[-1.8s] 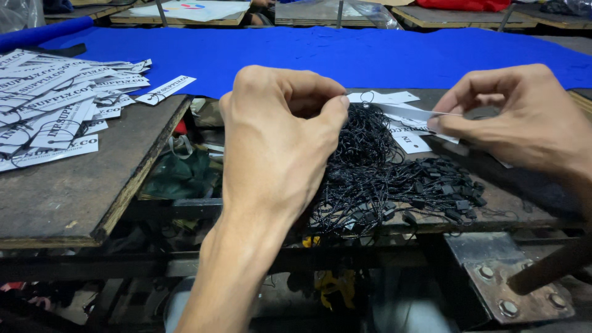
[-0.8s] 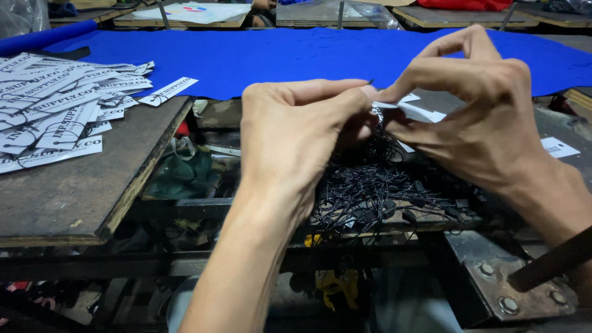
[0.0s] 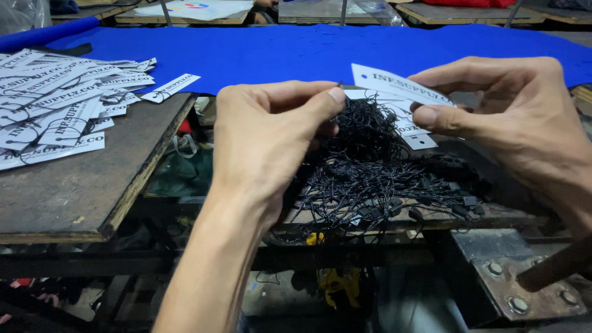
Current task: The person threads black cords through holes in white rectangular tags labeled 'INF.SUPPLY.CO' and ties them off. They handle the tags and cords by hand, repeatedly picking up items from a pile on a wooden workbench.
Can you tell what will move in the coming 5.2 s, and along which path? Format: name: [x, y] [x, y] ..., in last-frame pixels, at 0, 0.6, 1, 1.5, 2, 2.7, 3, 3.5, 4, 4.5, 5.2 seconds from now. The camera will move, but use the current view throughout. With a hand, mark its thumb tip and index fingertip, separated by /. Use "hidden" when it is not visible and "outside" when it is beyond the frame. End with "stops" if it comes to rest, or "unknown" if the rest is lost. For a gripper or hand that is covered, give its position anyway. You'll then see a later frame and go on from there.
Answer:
white INF.SUPPLY.CO tag: [401, 87] [401, 99] [398, 103] [396, 101] [405, 77] [385, 77] [383, 108] [381, 117] [384, 102] [388, 70] [379, 120]
black cord: [339, 88] [360, 86] [343, 84] [320, 82] [355, 78] [350, 89] [343, 122] [335, 137] [343, 111] [352, 79] [342, 130]
left hand: [346, 98]/[345, 88] [346, 98]/[364, 88] [352, 83]/[365, 96] [294, 37]/[316, 43] [302, 62]/[308, 84] [350, 116]/[354, 120] [338, 108]/[338, 102] [322, 104]/[334, 101] [336, 102]/[346, 110] [365, 119]/[352, 115] [338, 113]/[337, 94]
right hand: [409, 121]/[407, 88] [397, 131]/[397, 89] [401, 139]/[404, 87] [400, 128]/[403, 97] [403, 106]/[415, 78] [402, 106]/[399, 83] [397, 130]/[388, 102] [392, 145]/[387, 100] [382, 132]/[389, 86] [381, 99]/[400, 69] [393, 142]/[380, 103]

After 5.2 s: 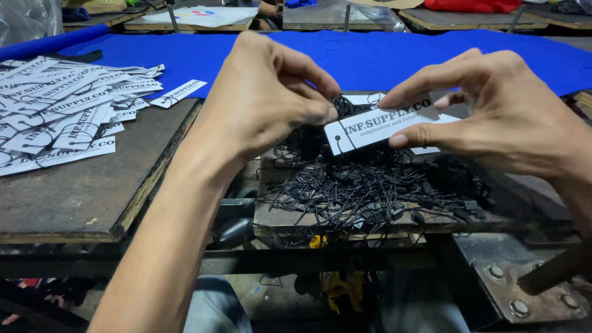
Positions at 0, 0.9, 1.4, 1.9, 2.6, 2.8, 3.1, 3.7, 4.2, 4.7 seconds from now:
white INF.SUPPLY.CO tag: [381, 124] [374, 79] [373, 106] [371, 132] [57, 107] [73, 109] [77, 113] stops
black cord: [345, 134] [345, 73] [347, 111] [339, 139] [52, 119] [62, 124] hidden hidden hidden hidden
left hand: [341, 118]/[341, 100] [367, 89]/[306, 70] [352, 104]/[339, 73] [338, 135]/[337, 114] [59, 123]/[42, 107] [35, 148]/[41, 117] [58, 110]/[64, 97] [251, 152]/[254, 150] [339, 129]/[348, 134] [427, 136]/[429, 106]
right hand: [395, 146]/[382, 108] [371, 105]/[389, 76] [378, 131]/[377, 98] [389, 159]/[385, 111] [465, 116]/[460, 117] [463, 128]/[458, 126] [454, 146]/[450, 144] [457, 143]/[455, 147] [431, 132]/[429, 126] [416, 110]/[414, 105]

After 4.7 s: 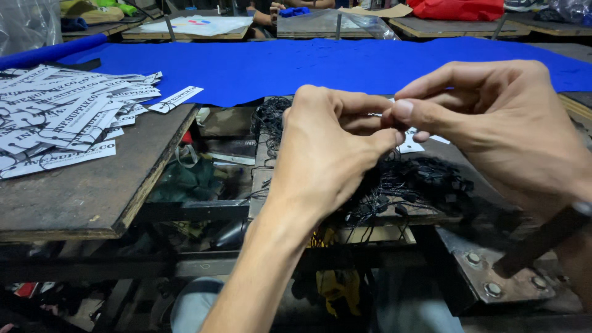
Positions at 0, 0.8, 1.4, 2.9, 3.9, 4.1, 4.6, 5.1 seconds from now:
white INF.SUPPLY.CO tag: hidden hidden hidden [452, 130] [452, 130] [452, 130] [452, 130] [439, 133]
black cord: [392, 125] [407, 115] [370, 138] [368, 173] hidden hidden [303, 183] [309, 162]
left hand: [403, 133]/[405, 107] [366, 130]/[328, 82] [302, 141]/[321, 130] [295, 176]/[290, 157] [289, 185]/[309, 195] [289, 194]/[308, 204] [280, 180]/[311, 186] [304, 166]/[315, 160]
right hand: [393, 110]/[392, 106] [436, 98]/[439, 101] [424, 136]/[425, 132] [449, 173]/[451, 169] [421, 126]/[413, 119] [466, 117]/[458, 113] [454, 131]/[463, 132] [434, 131]/[445, 132]

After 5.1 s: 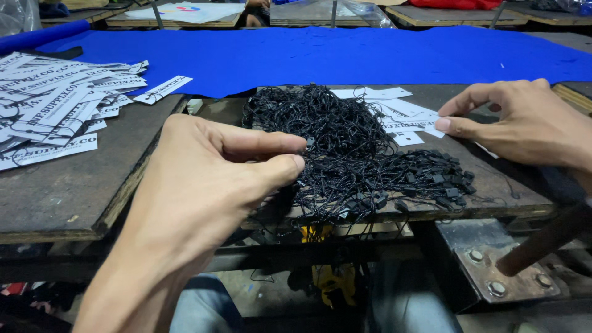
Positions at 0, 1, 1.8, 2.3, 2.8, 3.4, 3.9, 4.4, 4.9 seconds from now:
white INF.SUPPLY.CO tag: [439, 125] [435, 107] [438, 127] [405, 116] [387, 122] [384, 120] [379, 114] [388, 115] [389, 114]
black cord: [303, 157] [306, 149] [345, 147] [357, 143] [357, 152] [348, 151] [327, 154] [328, 126] [329, 132]
left hand: [298, 162]/[310, 155] [312, 133]/[309, 109] [345, 127]/[348, 133] [357, 117]/[364, 128] [358, 118]/[369, 129] [353, 107]/[356, 135] [320, 110]/[342, 122] [339, 108]/[338, 104] [336, 117]/[343, 115]
right hand: [434, 123]/[444, 124] [453, 92]/[458, 93] [406, 103]/[394, 101] [385, 140]/[370, 109] [373, 150]/[355, 109] [382, 165]/[363, 103] [394, 150]/[390, 103] [399, 150]/[396, 103] [395, 152]/[389, 112]

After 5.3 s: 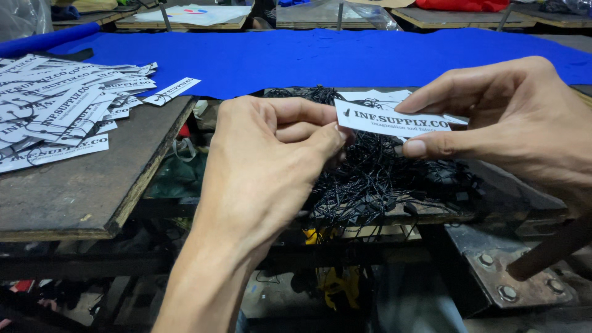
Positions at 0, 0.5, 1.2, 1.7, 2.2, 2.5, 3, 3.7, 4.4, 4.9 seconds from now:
white INF.SUPPLY.CO tag: [393, 120] [391, 123] [386, 125] [387, 129] [385, 124] [386, 117] [387, 107] [378, 124] [380, 149] [380, 125]
black cord: [347, 117] [345, 116] [331, 126] [323, 110] [332, 131] [334, 128] [341, 138] [335, 142] [328, 172] [326, 122]
left hand: [344, 131]/[355, 131] [338, 109]/[364, 132] [322, 103]/[330, 102] [296, 71]/[311, 79] [328, 125]/[328, 134] [341, 142]/[332, 146] [335, 176]/[353, 186] [305, 155]/[315, 157] [300, 135]/[322, 140] [316, 131]/[321, 152]
right hand: [403, 156]/[397, 116] [398, 157]/[394, 117] [399, 157]/[394, 116] [395, 155]/[392, 120] [394, 153]/[393, 117] [393, 147]/[393, 109] [393, 135]/[394, 102] [403, 140]/[390, 112] [397, 174]/[383, 133] [381, 154]/[384, 109]

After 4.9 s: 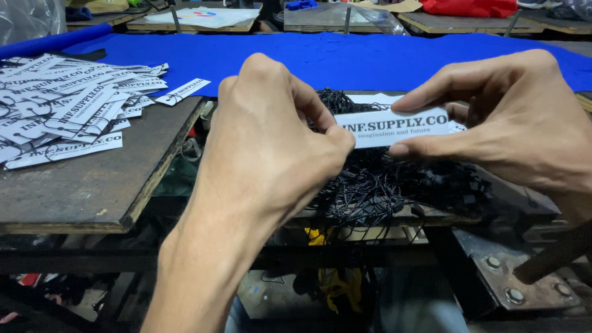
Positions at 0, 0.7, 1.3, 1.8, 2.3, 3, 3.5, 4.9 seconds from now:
white INF.SUPPLY.CO tag: [390, 127] [383, 88] [386, 88] [356, 105] [365, 125] [370, 97] [381, 81] [401, 80]
black cord: [339, 123] [337, 89] [345, 94] [318, 112] [328, 123] [338, 98] [356, 89] [344, 83]
left hand: [328, 132]/[333, 152] [347, 122]/[345, 133] [336, 102]/[345, 115] [308, 110]/[322, 124] [325, 121]/[335, 145] [351, 120]/[347, 139] [331, 115]/[338, 134] [365, 106]/[350, 109]
right hand: [391, 155]/[394, 112] [391, 115]/[394, 81] [369, 143]/[349, 109] [371, 138]/[359, 123] [387, 116]/[376, 122] [385, 127]/[375, 93] [410, 88]/[395, 85] [413, 84]/[404, 100]

